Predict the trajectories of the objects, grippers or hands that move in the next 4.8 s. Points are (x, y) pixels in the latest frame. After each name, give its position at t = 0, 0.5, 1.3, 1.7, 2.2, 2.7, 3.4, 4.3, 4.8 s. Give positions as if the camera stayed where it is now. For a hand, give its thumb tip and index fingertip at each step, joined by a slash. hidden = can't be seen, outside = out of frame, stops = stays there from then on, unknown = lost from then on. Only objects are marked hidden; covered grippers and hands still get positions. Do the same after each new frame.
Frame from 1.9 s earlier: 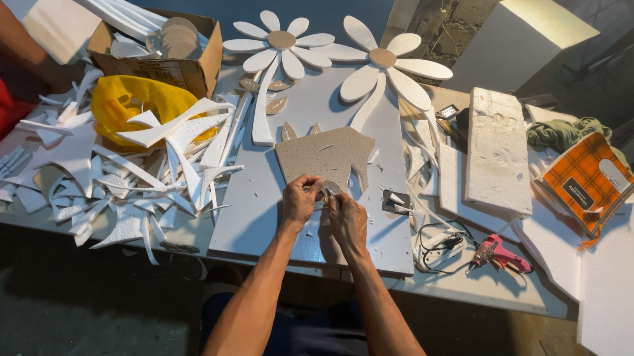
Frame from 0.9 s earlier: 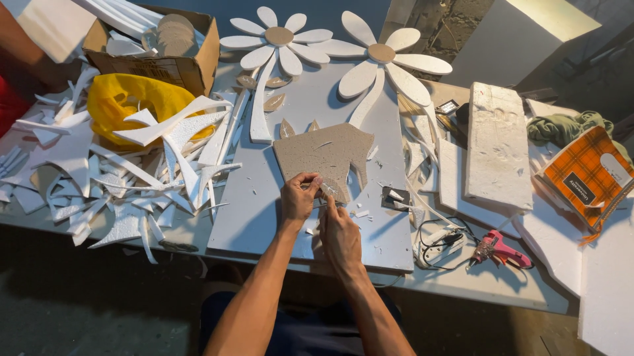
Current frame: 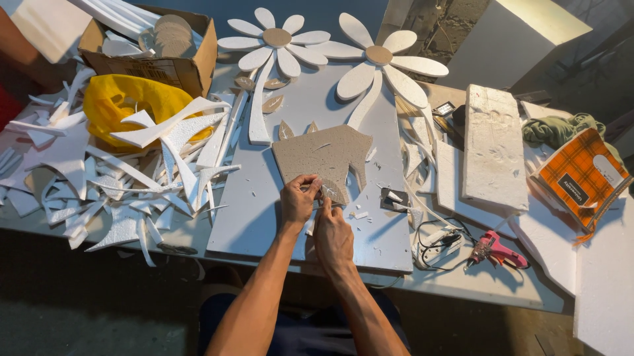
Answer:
yellow utility knife: (323, 198) (323, 197) (352, 196) (354, 198) (357, 200) (362, 200) (358, 200) hidden hidden
left hand: (320, 181)/(317, 177) (320, 180)/(317, 176) (324, 181)/(322, 173) (322, 188)/(321, 171) (322, 189)/(319, 171) (317, 181)/(308, 164) (325, 186)/(318, 168) (320, 187)/(319, 174) (324, 188)/(327, 172)
right hand: (323, 222)/(326, 202) (322, 221)/(327, 203) (333, 199)/(340, 194) (338, 195)/(341, 189) (343, 198)/(345, 193) (351, 198)/(349, 195) (345, 199)/(341, 197) unknown

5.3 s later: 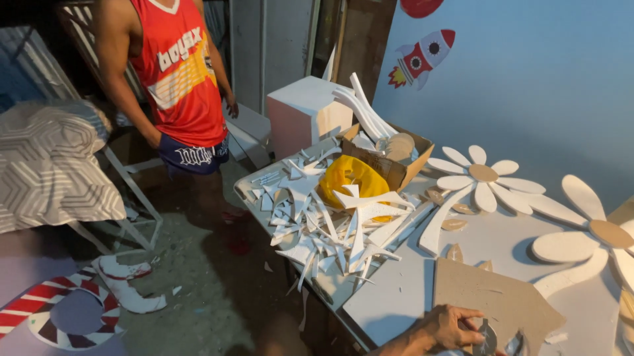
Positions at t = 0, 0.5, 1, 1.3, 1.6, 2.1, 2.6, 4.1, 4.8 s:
brown foam leaf with carved veins: (484, 338) (494, 349) (497, 348) (499, 347) (499, 348) (517, 353) outside outside (524, 354)
brown textured foam sheet: (493, 305) (493, 305) (493, 305) (493, 305) (493, 305) (493, 305) (495, 318) (498, 324) (491, 321)
left hand: (480, 335)/(483, 317) (489, 346)/(486, 337) (487, 338)/(491, 339) (488, 338)/(490, 336) (488, 338)/(490, 340) (592, 242)/(576, 178) (478, 267)/(469, 252) (481, 293)/(472, 293) (457, 299)/(438, 294)
right hand: (478, 339)/(482, 326) outside outside outside outside outside outside outside outside

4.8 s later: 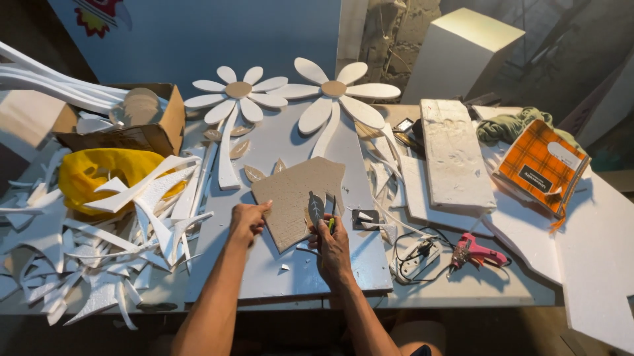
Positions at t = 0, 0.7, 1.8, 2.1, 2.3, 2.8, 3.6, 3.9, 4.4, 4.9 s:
brown foam leaf with carved veins: (315, 209) (326, 209) (413, 213) (376, 195) (347, 177) (296, 200) (293, 202) (293, 202) (292, 201) (283, 195)
yellow utility knife: (332, 222) (340, 226) (427, 232) (394, 214) (365, 193) (316, 197) (339, 198) (331, 204) stops
brown textured foam sheet: (298, 201) (307, 196) (387, 179) (398, 195) stops
left hand: (269, 205)/(258, 212) (283, 206)/(268, 205) (366, 193)/(366, 198) (334, 214)/(312, 204) (372, 235)/(368, 230) (287, 194)/(284, 190) (281, 201)/(278, 200) (281, 202)/(278, 200) (280, 202)/(278, 197) (272, 197)/(273, 197)
right hand: (319, 220)/(319, 217) (329, 220)/(329, 218) (418, 226)/(414, 221) (378, 207)/(379, 203) (354, 188)/(353, 185) (306, 207)/(309, 202) (340, 201)/(336, 215) (341, 208)/(345, 196) (339, 191)/(344, 190) (303, 167)/(320, 162)

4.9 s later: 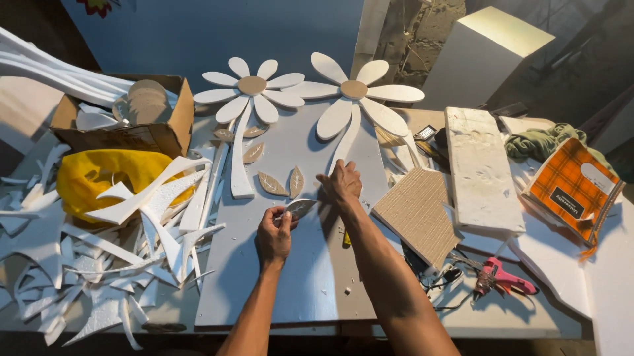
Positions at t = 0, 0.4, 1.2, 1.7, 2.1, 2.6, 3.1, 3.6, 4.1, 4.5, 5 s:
brown foam leaf with carved veins: (299, 209) (296, 206) (294, 195) (316, 158) (286, 153) (287, 201) (246, 223) (313, 215) (280, 210) (274, 217) (269, 229)
large white foam daisy with stem: (353, 90) (352, 89) (371, 103) (378, 99) (358, 100) (321, 104) (321, 135) (311, 157) (312, 151) (309, 152) (316, 136)
left hand: (288, 211)/(288, 210) (285, 211)/(285, 209) (285, 199)/(284, 199) (307, 163)/(304, 164) (280, 167)/(285, 163) (288, 215)/(281, 208) (253, 240)/(250, 237) (308, 230)/(304, 221) (282, 227)/(275, 226) (280, 233)/(276, 233) (281, 243)/(276, 244)
right hand: (319, 176)/(336, 171) (329, 163)/(348, 163) (345, 182)/(352, 184) (350, 159)/(356, 163) (329, 227)/(335, 210) (311, 262)/(318, 244) (285, 294)/(300, 274) (321, 225)/(327, 222) (314, 215)/(319, 221) (299, 220)/(304, 233) (304, 210)/(309, 218)

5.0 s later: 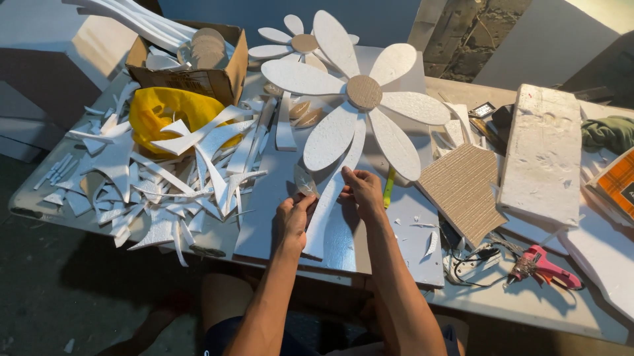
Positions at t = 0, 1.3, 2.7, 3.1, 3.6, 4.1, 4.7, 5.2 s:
brown foam leaf with carved veins: (304, 181) (305, 184) (301, 183) (299, 183) (297, 183) (298, 182) (296, 182) (288, 180)
yellow utility knife: (388, 187) (388, 187) (328, 210) (321, 210) (319, 209) (318, 207) (316, 205) (315, 199)
large white foam daisy with stem: (364, 93) (361, 96) (359, 106) stops
left hand: (314, 196)/(308, 197) (320, 199)/(311, 199) (313, 190)/(307, 193) (312, 189)/(307, 193) (311, 189)/(307, 193) (310, 188)/(308, 193) (310, 188)/(310, 195) (303, 185)/(300, 190)
right hand: (341, 167)/(344, 177) (342, 168)/(344, 176) (328, 229)/(330, 216) (320, 232)/(325, 217) (319, 230)/(322, 215) (318, 229)/(321, 213) (312, 230)/(317, 217) (314, 218)/(320, 204)

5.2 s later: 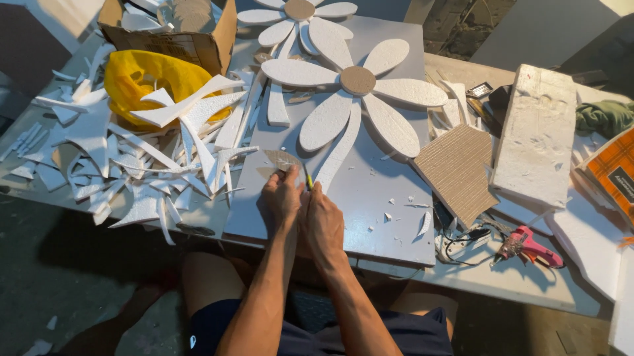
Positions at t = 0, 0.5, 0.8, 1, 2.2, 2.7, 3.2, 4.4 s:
brown foam leaf with carved veins: (280, 160) (291, 148) (307, 146) (309, 147) (306, 160) (306, 160) (305, 161) (312, 168)
yellow utility knife: (309, 181) (275, 179) stops
pink hot glue gun: (528, 246) (528, 246) (517, 244) (531, 256) (356, 183) (357, 182) (401, 175) (400, 187)
left hand: (297, 165)/(293, 171) (304, 157)/(301, 158) (316, 156)/(313, 156) (317, 157)/(309, 152) (312, 162)/(309, 166) (313, 164)/(309, 167) (310, 163)/(306, 166) (316, 174)/(315, 177)
right hand: (308, 201)/(314, 186) (494, 228)/(505, 217) (517, 252)/(524, 245) (529, 268)/(528, 268) (359, 178)/(355, 183) (357, 180)/(353, 186) (389, 172)/(388, 184) (334, 188)/(342, 180)

